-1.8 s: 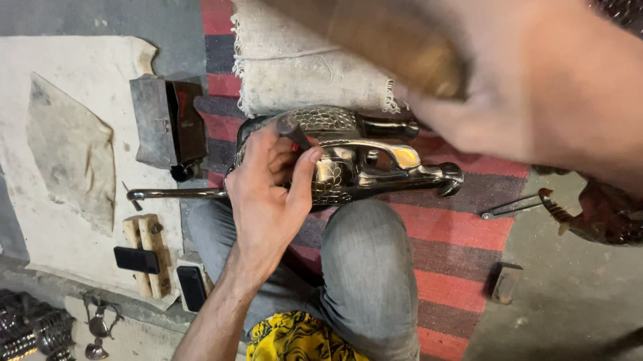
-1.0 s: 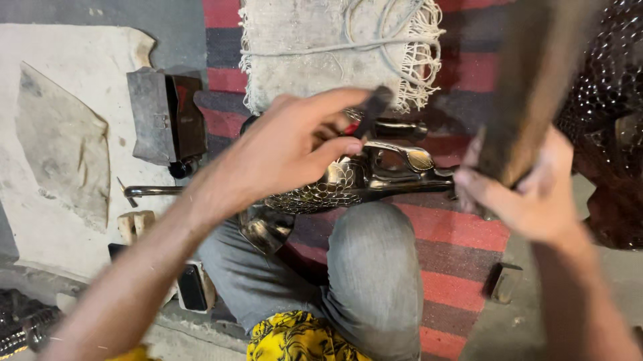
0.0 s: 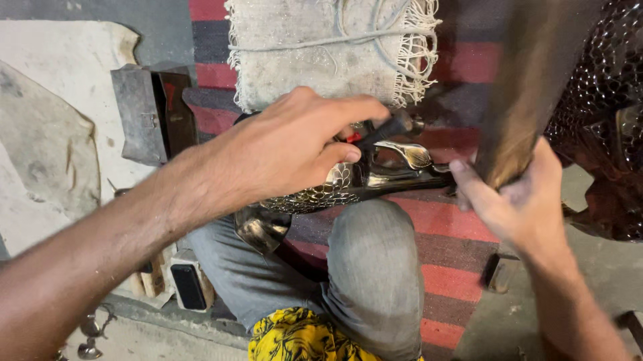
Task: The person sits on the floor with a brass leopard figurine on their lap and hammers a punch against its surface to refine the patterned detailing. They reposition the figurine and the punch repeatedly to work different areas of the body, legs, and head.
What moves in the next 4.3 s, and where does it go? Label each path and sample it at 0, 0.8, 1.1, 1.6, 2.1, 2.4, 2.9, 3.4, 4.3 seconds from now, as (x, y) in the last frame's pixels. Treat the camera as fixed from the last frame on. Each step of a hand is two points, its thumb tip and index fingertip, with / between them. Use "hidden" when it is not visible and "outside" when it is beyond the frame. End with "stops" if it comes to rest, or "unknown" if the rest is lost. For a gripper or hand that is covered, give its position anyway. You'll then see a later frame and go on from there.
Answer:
wooden mallet stick: (522, 90) (285, 79) (225, 64) (549, 120) (553, 214) (542, 213) (490, 112) (370, 102) (497, 123)
dark-handled metal punch: (382, 130) (302, 137) (291, 148) (373, 133) (397, 178) (395, 181) (371, 145) (320, 140) (387, 160)
left hand: (357, 156)/(383, 113) (319, 158)/(297, 127) (314, 163)/(288, 138) (352, 162)/(377, 121) (364, 182)/(415, 167) (361, 181)/(414, 166) (349, 168)/(367, 131) (328, 161)/(319, 127) (359, 174)/(396, 140)
right hand: (457, 169)/(483, 156) (409, 107)/(392, 42) (422, 120)/(411, 72) (467, 194)/(492, 177) (472, 220)/(491, 219) (451, 224)/(473, 222) (477, 177)/(500, 160) (484, 140)/(483, 102) (473, 195)/(492, 192)

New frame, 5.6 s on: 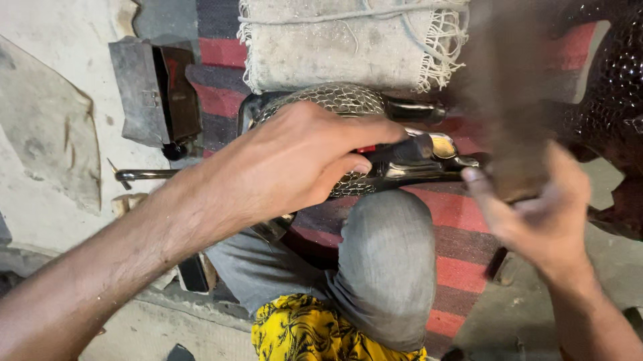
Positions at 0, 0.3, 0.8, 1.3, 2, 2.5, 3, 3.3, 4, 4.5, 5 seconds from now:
wooden mallet stick: (512, 100) (577, 77) (357, 90) (314, 113) (614, 69) (499, 112) (460, 169) (571, 241) (588, 77) (407, 95) (420, 84)
dark-handled metal punch: (400, 150) (385, 140) (343, 141) (357, 137) (378, 132) (395, 146) (396, 180) (400, 198) (373, 137) (364, 142) (370, 130)
left hand: (368, 170)/(401, 134) (361, 166)/(380, 123) (340, 160)/(334, 126) (325, 157)/(311, 133) (362, 163)/(374, 116) (367, 170)/(392, 127) (364, 180)/(417, 164) (350, 194)/(420, 189) (358, 162)/(363, 117) (356, 161)/(359, 118) (362, 160)/(364, 118)
right hand: (472, 174)/(500, 169) (495, 155)/(521, 146) (484, 124)/(497, 86) (471, 125)/(478, 89) (495, 126)/(527, 89) (484, 171)/(514, 158) (461, 201)/(481, 207) (464, 203)/(479, 208) (515, 147)/(529, 141) (501, 127)/(518, 103) (503, 146)/(530, 111)

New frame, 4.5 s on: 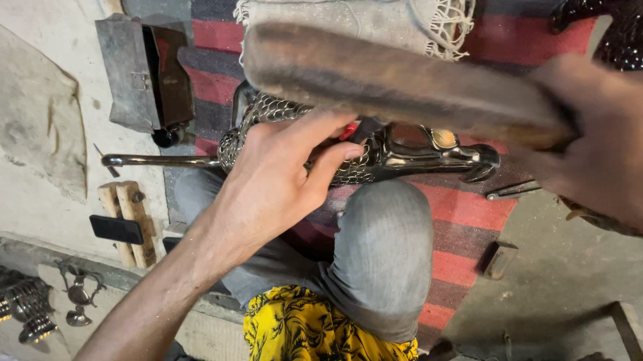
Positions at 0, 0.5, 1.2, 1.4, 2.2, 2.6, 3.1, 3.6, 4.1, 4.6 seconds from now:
engraved brass animal figurine: (337, 160) (337, 160) (337, 160) (337, 160) (337, 160) (337, 160) (337, 160) (315, 142) (311, 136) (310, 136)
wooden mallet stick: (407, 85) (422, 75) (600, 175) (493, 155) (433, 186) (412, 197) stops
dark-handled metal punch: (364, 130) (370, 118) (418, 140) (422, 143) (313, 264) (481, 239) (441, 153) (430, 154) (425, 154) (424, 159)
left hand: (355, 150)/(359, 105) (361, 149)/(364, 105) (383, 153)/(434, 128) (377, 149)/(432, 123) (318, 272)/(315, 253) (331, 281)/(325, 255) (287, 225)/(250, 208) (281, 200)/(242, 188) (270, 207)/(234, 197) (270, 206)/(235, 194)
right hand: (500, 121)/(518, 96) (501, 140)/(530, 105) (501, 187)/(526, 185) (477, 214)/(499, 206) (353, 292)/(364, 251) (406, 236)/(440, 219) (404, 152)/(427, 145) (393, 154)/(406, 147) (395, 155)/(415, 149) (399, 159)/(416, 154)

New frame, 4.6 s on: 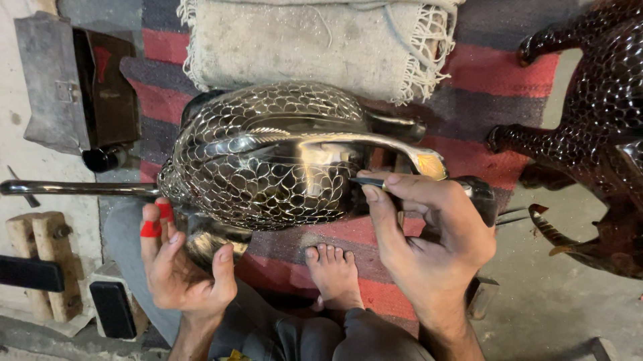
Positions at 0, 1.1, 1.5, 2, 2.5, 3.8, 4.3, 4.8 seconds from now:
engraved brass animal figurine: (269, 160) (268, 157) (266, 157) (266, 154) (267, 153) (258, 166) (275, 159) (283, 160)
dark-handled metal punch: (407, 191) (403, 199) (404, 206) (418, 213) (419, 217) (577, 162) outside (418, 231)
left hand: (223, 245)/(176, 232) (224, 241)/(188, 226) (224, 240)/(192, 225) (223, 237)/(191, 223) (218, 232)/(189, 218) (182, 255)/(168, 277) (196, 249)/(181, 284) (212, 259)/(190, 288)
right hand: (378, 190)/(398, 185) (376, 198)/(398, 196) (375, 199)/(397, 200) (372, 203)/(391, 208) (368, 202)/(391, 212) (575, 131)/(587, 153) (439, 272)/(619, 264) (375, 199)/(388, 201)

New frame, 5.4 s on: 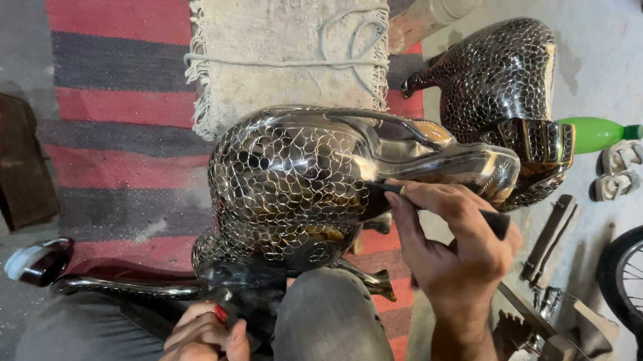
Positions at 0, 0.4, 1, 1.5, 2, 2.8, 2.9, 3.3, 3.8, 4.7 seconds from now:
engraved brass animal figurine: (289, 186) (292, 183) (292, 185) (287, 182) (285, 183) (283, 184) (283, 183) (281, 180) (291, 191) (290, 203)
dark-handled metal punch: (440, 205) (440, 214) (440, 227) (432, 241) (406, 240) (407, 262) (404, 261) (394, 255) (522, 119) (464, 196)
left hand: (238, 319)/(211, 354) (238, 317)/(214, 350) (233, 327)/outside (234, 330)/outside (233, 325)/(209, 360) (234, 327)/outside (235, 326)/outside (228, 314)/(192, 358) (210, 300)/(187, 349) (183, 299)/(161, 320)
right hand: (396, 192)/(415, 191) (393, 197)/(411, 199) (397, 204)/(420, 209) (392, 213)/(420, 221) (387, 227)/(416, 233) (374, 236)/(401, 245) (370, 236)/(397, 246) (362, 228)/(386, 236) (482, 131)/(510, 114) (437, 209)/(451, 192)

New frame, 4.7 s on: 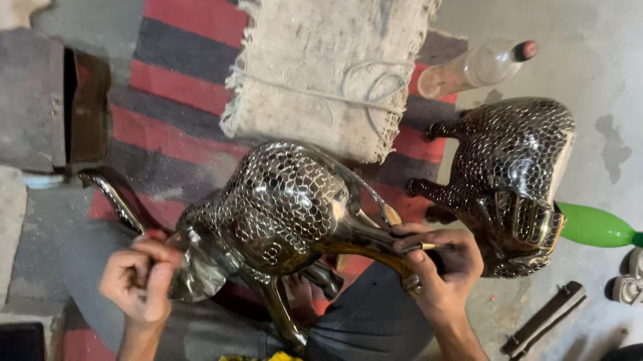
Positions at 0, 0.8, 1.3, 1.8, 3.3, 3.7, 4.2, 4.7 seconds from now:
dark-handled metal punch: (437, 248) (393, 232) (397, 234) (395, 229) (382, 213) (398, 196) (420, 201) (440, 211)
left hand: (171, 257)/(149, 268) (192, 251)/(182, 262) (190, 247)/(175, 256) (189, 243)/(174, 254) (186, 247)/(167, 260) (183, 252)/(164, 260) (180, 252)/(166, 263) (176, 257)/(164, 267)
right hand: (410, 251)/(427, 240) (366, 237)/(374, 229) (365, 234)/(374, 231) (366, 238)/(365, 234) (403, 249)/(374, 241) (418, 246)/(400, 232) (403, 237)/(403, 235) (412, 244)/(413, 233)

